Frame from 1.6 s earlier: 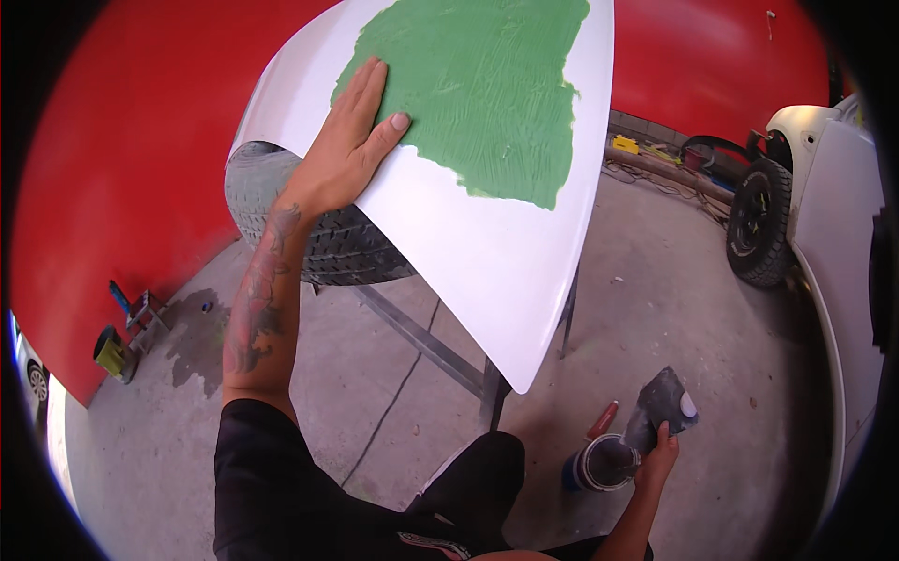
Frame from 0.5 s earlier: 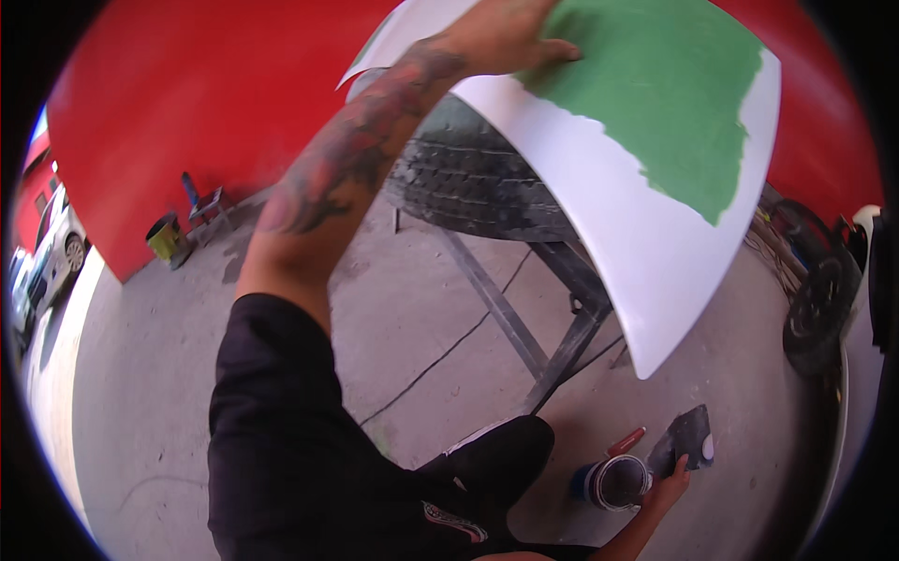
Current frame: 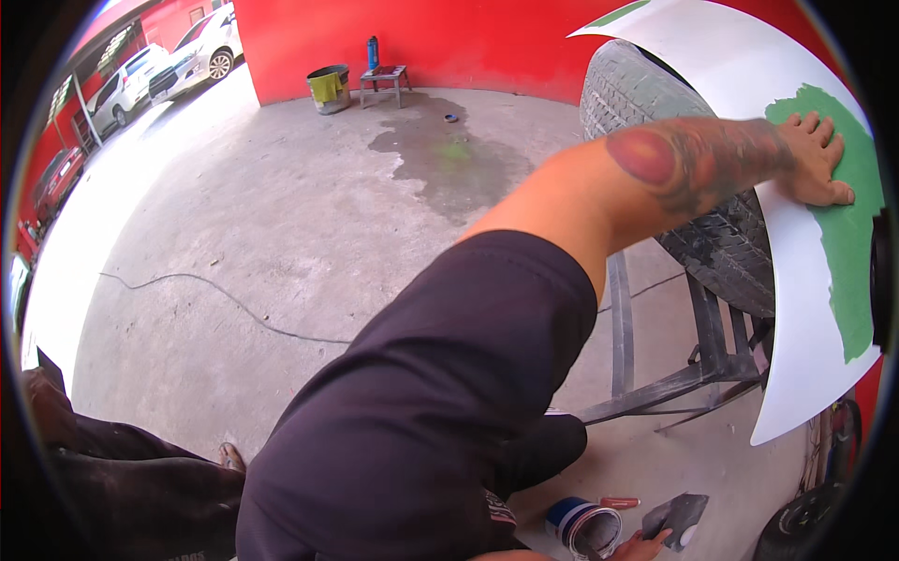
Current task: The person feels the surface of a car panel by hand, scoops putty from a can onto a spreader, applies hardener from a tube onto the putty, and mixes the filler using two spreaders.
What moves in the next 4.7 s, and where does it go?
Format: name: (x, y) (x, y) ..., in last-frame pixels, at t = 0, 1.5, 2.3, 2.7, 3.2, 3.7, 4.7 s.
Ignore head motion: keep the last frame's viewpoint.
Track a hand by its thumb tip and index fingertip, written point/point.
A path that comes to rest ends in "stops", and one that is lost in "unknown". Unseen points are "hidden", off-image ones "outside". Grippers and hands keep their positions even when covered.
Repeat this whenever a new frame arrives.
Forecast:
right hand: (672, 528)/(658, 525) (662, 548)/(660, 540) stops

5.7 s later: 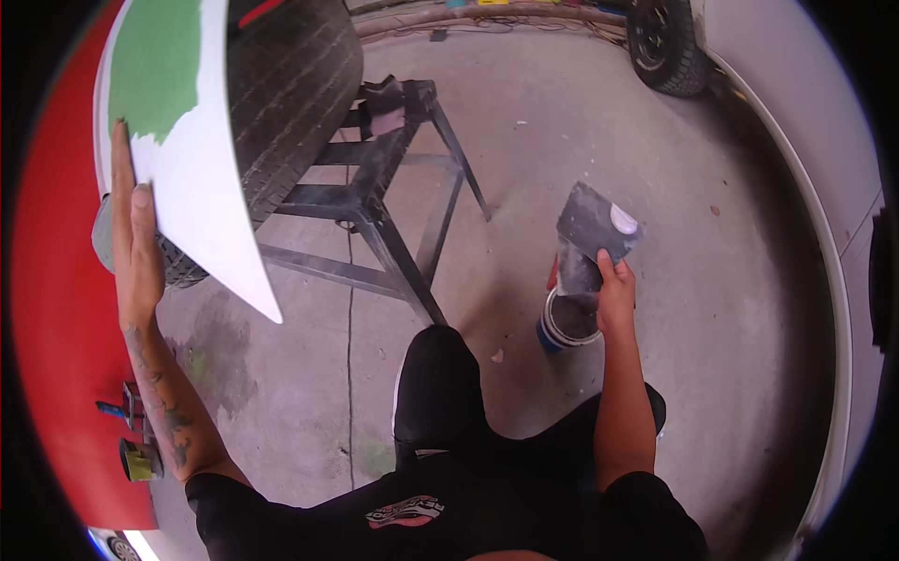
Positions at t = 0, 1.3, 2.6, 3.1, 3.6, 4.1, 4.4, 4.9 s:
dark metal spreader with putty blob: (600, 224) (508, 277) (467, 374) (475, 438) (494, 361) (513, 351) stops
plain grey spreader: (577, 271) (527, 338) (470, 327) (461, 401) (492, 325) (495, 306) stops
red hardener tube: (553, 272) (553, 272) (553, 272) (559, 280) (590, 240) (568, 307) (556, 322) (551, 337)
left hand: (144, 185)/(125, 130) (496, 290)/(491, 268) (455, 343)/(458, 344) (457, 426)/(460, 406) (478, 337)/(485, 341) (497, 332)/(502, 332) stops
right hand: (603, 251)/(595, 247) (530, 310)/(531, 307) (628, 255)/(624, 238) (562, 273)/(552, 268) (596, 255)/(594, 245) (586, 312)/(580, 303) (561, 324)/(554, 317) (553, 336)/(545, 326)

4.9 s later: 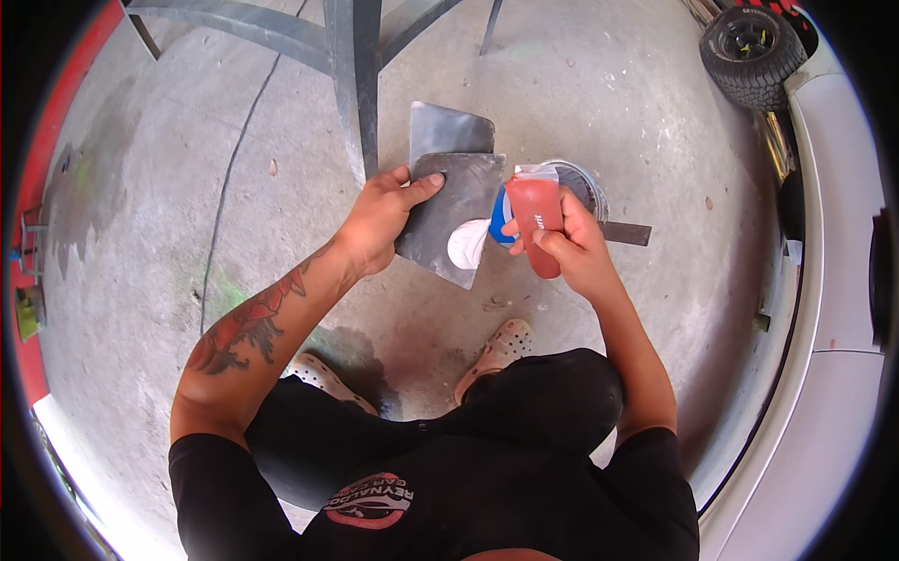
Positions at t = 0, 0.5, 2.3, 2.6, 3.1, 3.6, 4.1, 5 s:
dark metal spreader with putty blob: (451, 217) (453, 224) (463, 221) (462, 221) (460, 221) (461, 223) (463, 237) (440, 293)
plain grey spreader: (451, 130) (458, 137) (479, 137) (480, 139) (485, 145) (490, 155) (472, 154) (473, 193)
red hardener tube: (537, 219) (529, 219) (535, 219) (533, 213) (531, 212) (526, 215) (539, 216) (586, 250)
left hand: (441, 176)/(445, 177) (446, 183)/(449, 181) (456, 189)/(448, 190) (456, 191)/(447, 189) (456, 196)/(453, 185) (458, 200)/(454, 184) (454, 202)/(455, 197) (433, 244)/(459, 244)
right hand: (537, 217)/(526, 197) (536, 198)/(518, 196) (524, 206)/(515, 206) (521, 208)/(515, 206) (519, 212)/(516, 210) (519, 220)/(524, 217) (543, 223)/(556, 227) (591, 287)/(595, 281)

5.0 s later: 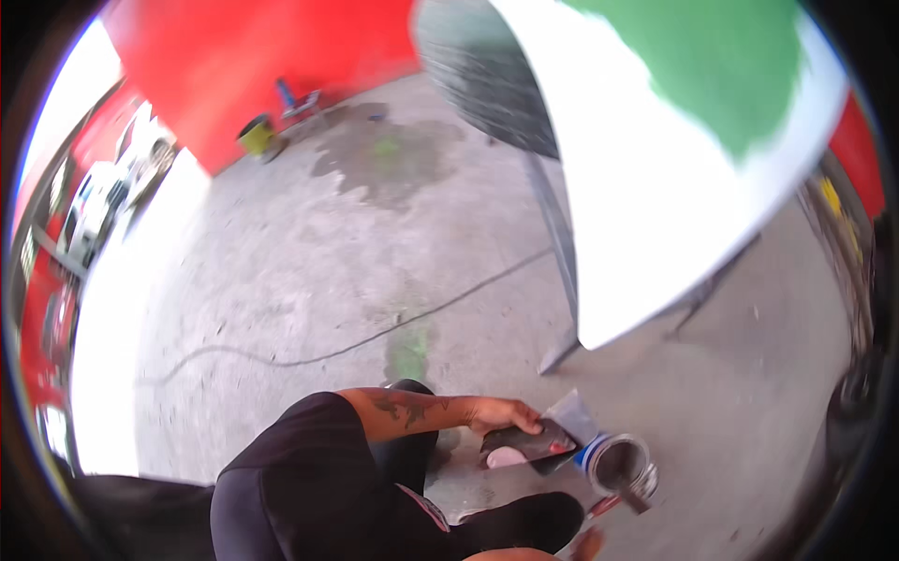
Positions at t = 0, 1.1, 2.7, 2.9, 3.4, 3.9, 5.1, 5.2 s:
plain grey spreader: (569, 422) outside hidden hidden hidden hidden (44, 363) (39, 350)
right hand: (585, 528)/(591, 528) (156, 544)/(175, 495) unknown

